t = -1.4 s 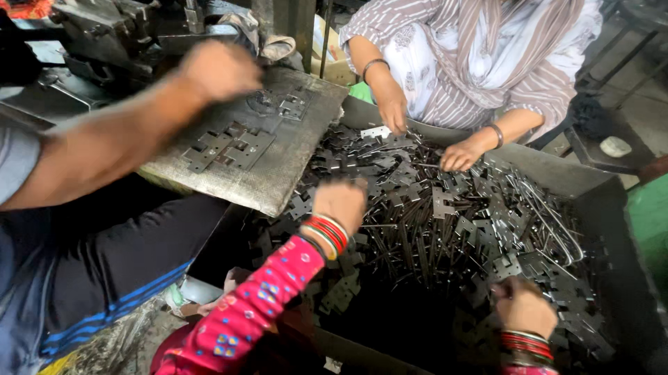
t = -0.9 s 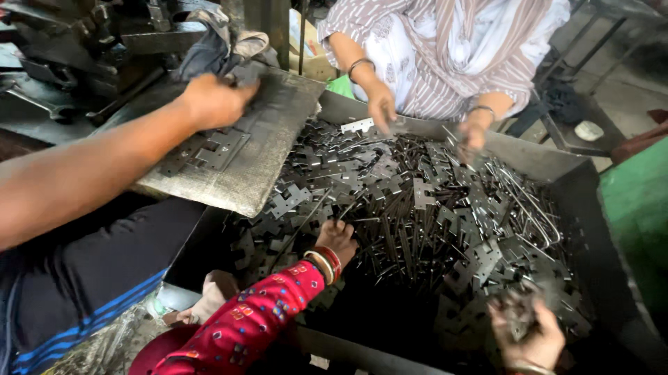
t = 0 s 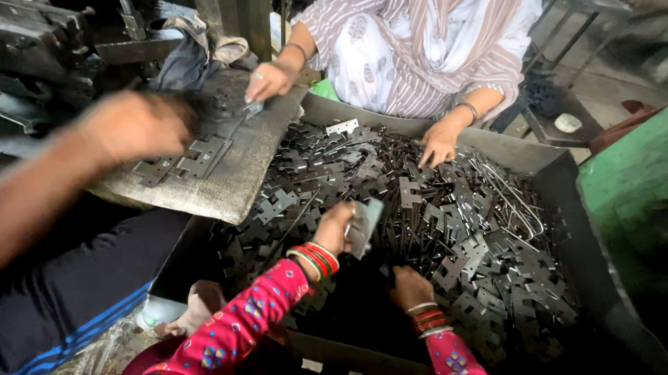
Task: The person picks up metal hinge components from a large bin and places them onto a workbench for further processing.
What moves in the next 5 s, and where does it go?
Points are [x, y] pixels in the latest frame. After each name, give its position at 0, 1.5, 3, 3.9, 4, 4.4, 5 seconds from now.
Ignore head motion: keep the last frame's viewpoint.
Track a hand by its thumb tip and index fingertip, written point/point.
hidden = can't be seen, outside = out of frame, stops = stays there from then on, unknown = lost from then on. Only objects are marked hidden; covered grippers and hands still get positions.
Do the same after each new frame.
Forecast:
notched steel hinge leaf: [362, 227] [380, 231] hidden [168, 157] [168, 157] hidden hidden
notched steel hinge leaf: hidden hidden [408, 274] [466, 290] [456, 298] hidden hidden
notched steel hinge leaf: hidden hidden hidden [388, 251] [385, 255] [392, 277] [244, 131]
left hand: [352, 207]/[359, 209] [367, 246]/[370, 228] [333, 250]/[333, 246] [372, 250]/[379, 240] [375, 252]/[379, 244] [392, 288]/[386, 267] [234, 144]/[228, 131]
right hand: [384, 285]/[394, 274] [433, 277]/[444, 261] [396, 275]/[404, 270] [482, 272]/[470, 269] [473, 276]/[465, 270] [407, 268]/[384, 268] [475, 302]/[498, 307]

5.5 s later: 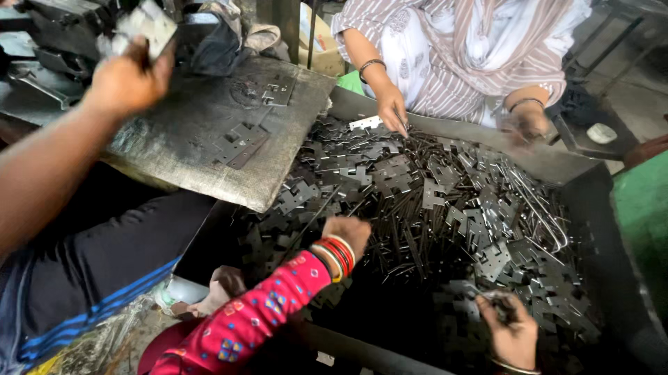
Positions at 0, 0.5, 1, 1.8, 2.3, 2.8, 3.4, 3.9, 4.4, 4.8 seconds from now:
notched steel hinge leaf: [475, 298] [488, 306] [422, 268] [499, 262] [446, 296] hidden hidden hidden hidden hidden
notched steel hinge leaf: hidden hidden hidden hidden [382, 198] [408, 265] [294, 133] [238, 147] stops
notched steel hinge leaf: hidden hidden hidden hidden hidden hidden hidden [448, 271] [497, 305] [416, 290]
left hand: [359, 233]/[358, 237] [340, 249]/[338, 244] [342, 252]/[340, 248] [372, 258]/[366, 249] [374, 211]/[368, 186] [394, 280]/[393, 270] [275, 145]/[272, 138] [347, 221]/[346, 219] [347, 274]/[345, 274] [365, 270]/[356, 260]
right hand: [484, 299]/[489, 293] [540, 293]/[487, 290] [416, 279]/[434, 271] [498, 262]/[494, 260] [453, 285]/[443, 276] [432, 272]/[408, 272] [430, 310]/[451, 306] [458, 278]/[453, 274] [522, 287]/[513, 277] [410, 299]/[423, 296]

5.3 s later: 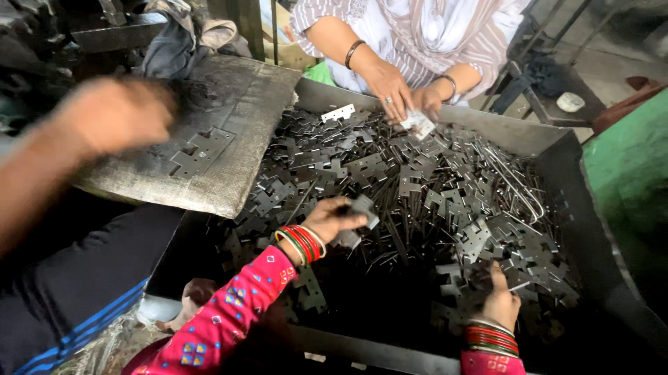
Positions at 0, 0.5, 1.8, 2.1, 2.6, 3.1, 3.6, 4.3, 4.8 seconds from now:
notched steel hinge leaf: [357, 219] [391, 263] [208, 154] [208, 154] [208, 154] hidden hidden hidden hidden
notched steel hinge leaf: hidden hidden [504, 283] [434, 254] [481, 254] hidden hidden hidden hidden
notched steel hinge leaf: hidden hidden hidden [354, 277] [367, 247] [392, 272] [234, 122] [200, 154] [200, 154]
left hand: [367, 220]/[367, 206] [382, 278]/[382, 257] [336, 284]/[333, 282] [351, 277]/[341, 267] [363, 233]/[365, 236] [387, 284]/[382, 262] [221, 140]/[217, 120] [347, 256]/[349, 249] [352, 241]/[354, 231]
right hand: [492, 269]/[483, 266] [409, 267]/[390, 263] [515, 269]/[499, 261] [422, 259]/[432, 261] [475, 242]/[471, 250] [403, 262]/[382, 270] [434, 326]/[446, 291] [449, 317]/[448, 290] [460, 291]/[462, 283]

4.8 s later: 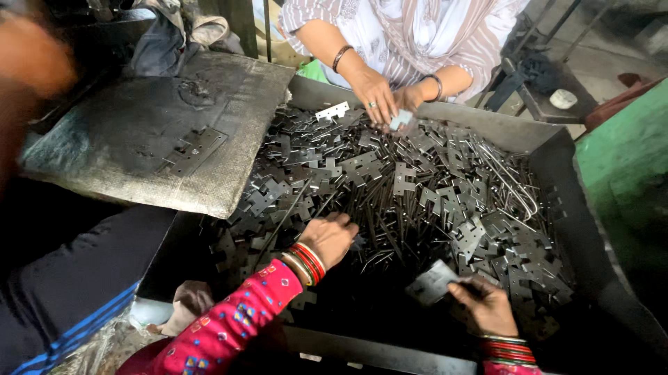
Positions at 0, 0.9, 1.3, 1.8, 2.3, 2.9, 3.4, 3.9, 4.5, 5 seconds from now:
notched steel hinge leaf: [433, 282] [480, 267] [461, 239] [425, 242] hidden hidden hidden hidden hidden hidden
notched steel hinge leaf: hidden [367, 229] [370, 236] [368, 231] [391, 263] [211, 122] [183, 149] [183, 149] [183, 149] hidden
notched steel hinge leaf: hidden hidden hidden hidden hidden hidden [443, 288] [420, 270] [421, 240] hidden
notched steel hinge leaf: hidden hidden hidden hidden hidden hidden hidden hidden [308, 204] [375, 242]
left hand: [348, 238]/[351, 228] [359, 232]/[362, 225] [362, 236]/[360, 225] [360, 231]/[361, 224] [392, 279]/[381, 253] [197, 139]/[191, 130] [329, 239]/[330, 234] [318, 236]/[315, 230] [310, 211]/[306, 209] [385, 260]/[376, 250]
right hand: [455, 288]/[457, 280] [492, 270]/[490, 256] [453, 243]/[456, 227] [416, 251]/[423, 244] [410, 258]/[389, 259] [446, 304]/[428, 274] [455, 280]/[463, 271] [420, 267]/[409, 259] [403, 239]/[405, 239] [408, 243]/[391, 243]

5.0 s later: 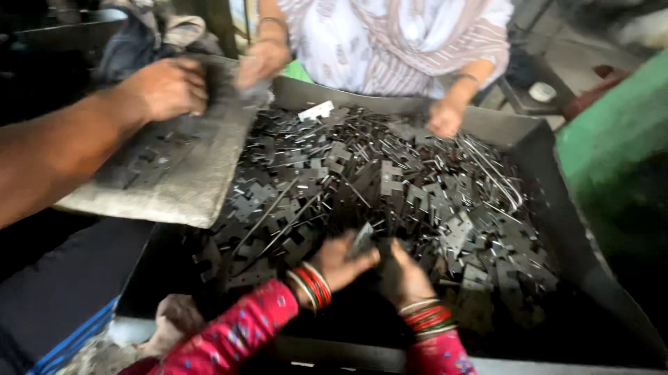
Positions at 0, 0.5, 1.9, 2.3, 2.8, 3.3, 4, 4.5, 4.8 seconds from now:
notched steel hinge leaf: [362, 240] hidden [145, 155] [145, 155] hidden hidden hidden hidden hidden
notched steel hinge leaf: hidden hidden [420, 249] [369, 275] [442, 271] [403, 281] hidden hidden hidden
notched steel hinge leaf: hidden hidden hidden hidden [352, 255] [350, 232] [341, 210] [176, 131] [155, 155]
left hand: [372, 257]/[363, 248] [264, 185]/[265, 161] [301, 236]/[301, 224] [306, 231]/[308, 220] [356, 269]/[352, 248] [350, 222]/[363, 215] [322, 235]/[327, 205] [170, 150]/[161, 128] [275, 183]/[274, 170]
right hand: [394, 239]/[378, 240] [443, 255]/[460, 265] [416, 257]/[408, 249] [377, 290]/[378, 274] [458, 245]/[447, 247] [417, 262]/[398, 258] [434, 305]/[432, 279] [431, 302]/[439, 276] [429, 303]/[436, 288]

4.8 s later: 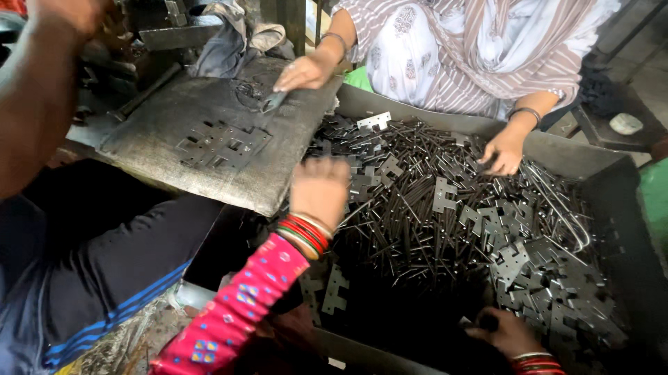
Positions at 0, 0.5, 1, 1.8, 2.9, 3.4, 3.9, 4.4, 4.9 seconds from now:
notched steel hinge leaf: [475, 323] [503, 308] [471, 298] [430, 286] [243, 146] [243, 146] [243, 146] hidden hidden
notched steel hinge leaf: hidden hidden hidden hidden hidden [548, 318] [513, 297] [484, 279] [454, 290]
notched steel hinge leaf: hidden hidden hidden hidden hidden hidden [364, 251] [364, 226] [417, 283]
left hand: [335, 184]/[336, 173] [345, 268]/[340, 267] [385, 266]/[377, 257] [424, 301]/[413, 269] [337, 187]/[341, 168] [351, 274]/[348, 273] [369, 256]/[365, 244] [373, 205]/[366, 202] [428, 296]/[414, 279]
right hand: [470, 333]/[480, 319] [507, 298]/[490, 288] [387, 332]/[388, 320] [445, 284]/[426, 276] [488, 349]/[497, 316] [554, 314]/[543, 296] [380, 315]/[386, 303] [473, 270]/[469, 271] [447, 286]/[428, 289]

